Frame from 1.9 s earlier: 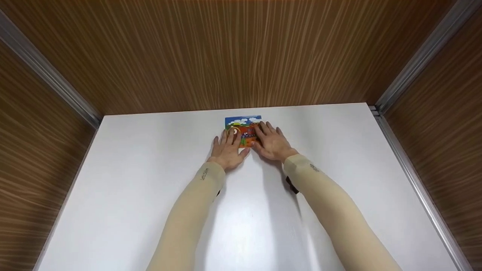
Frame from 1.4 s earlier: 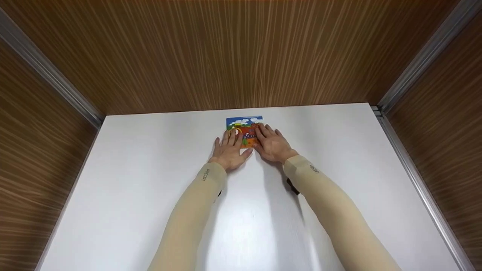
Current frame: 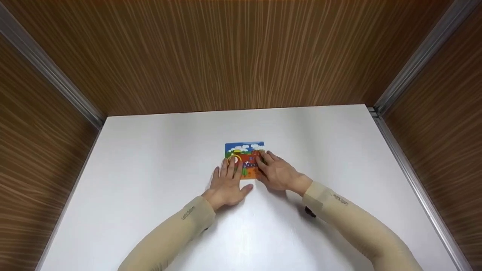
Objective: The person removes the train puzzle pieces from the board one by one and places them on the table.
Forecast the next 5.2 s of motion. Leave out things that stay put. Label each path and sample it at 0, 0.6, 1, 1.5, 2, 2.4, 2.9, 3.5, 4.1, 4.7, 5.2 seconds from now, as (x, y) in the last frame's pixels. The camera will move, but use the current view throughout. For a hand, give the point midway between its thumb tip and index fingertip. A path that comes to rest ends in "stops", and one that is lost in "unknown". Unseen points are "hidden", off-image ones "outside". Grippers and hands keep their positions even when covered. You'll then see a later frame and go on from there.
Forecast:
train puzzle board: (246, 160) (246, 174) stops
puzzle piece with cloud and yellow chimney: (235, 151) (235, 151) (235, 151) (235, 151) (235, 151) (235, 151) (243, 160) (241, 164) (241, 163) (252, 152) (269, 153)
left hand: (251, 171) (251, 186) (262, 187) (267, 197) unknown
right hand: (261, 164) (263, 180) (263, 162) (252, 155) (241, 157) (239, 160) (240, 162) (240, 161) (240, 157) (251, 149) (269, 145)

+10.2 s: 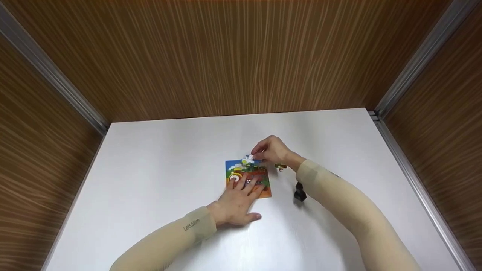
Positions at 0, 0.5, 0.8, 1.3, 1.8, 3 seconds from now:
puzzle piece with blue sky and clouds: (250, 160) (262, 159) (273, 159) (292, 159) (299, 163) (297, 163)
right hand: (257, 155) (270, 153) (280, 153) (299, 153) (304, 157) (302, 156)

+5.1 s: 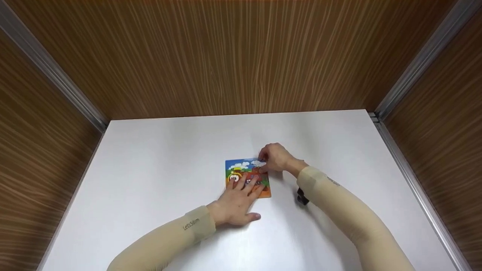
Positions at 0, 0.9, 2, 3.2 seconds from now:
puzzle piece with cloud and red train cab: (258, 166) (258, 166) (276, 161) (320, 162)
right hand: (263, 164) (262, 160) (280, 153) (323, 155)

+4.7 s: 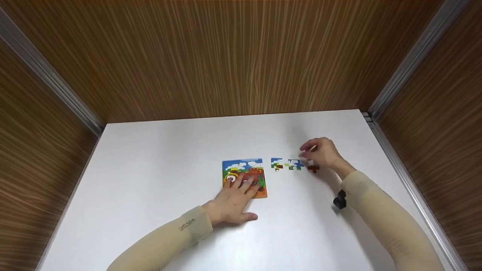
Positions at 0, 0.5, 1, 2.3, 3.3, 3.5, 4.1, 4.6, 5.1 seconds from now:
puzzle piece with train face: (231, 179) (231, 179) (231, 179) (231, 179) (232, 179) (232, 179) (232, 178) (232, 176) (237, 171)
right hand: (305, 151) (288, 152) (265, 160) (239, 174) (239, 176) (239, 174) (241, 172) (242, 172) (246, 166)

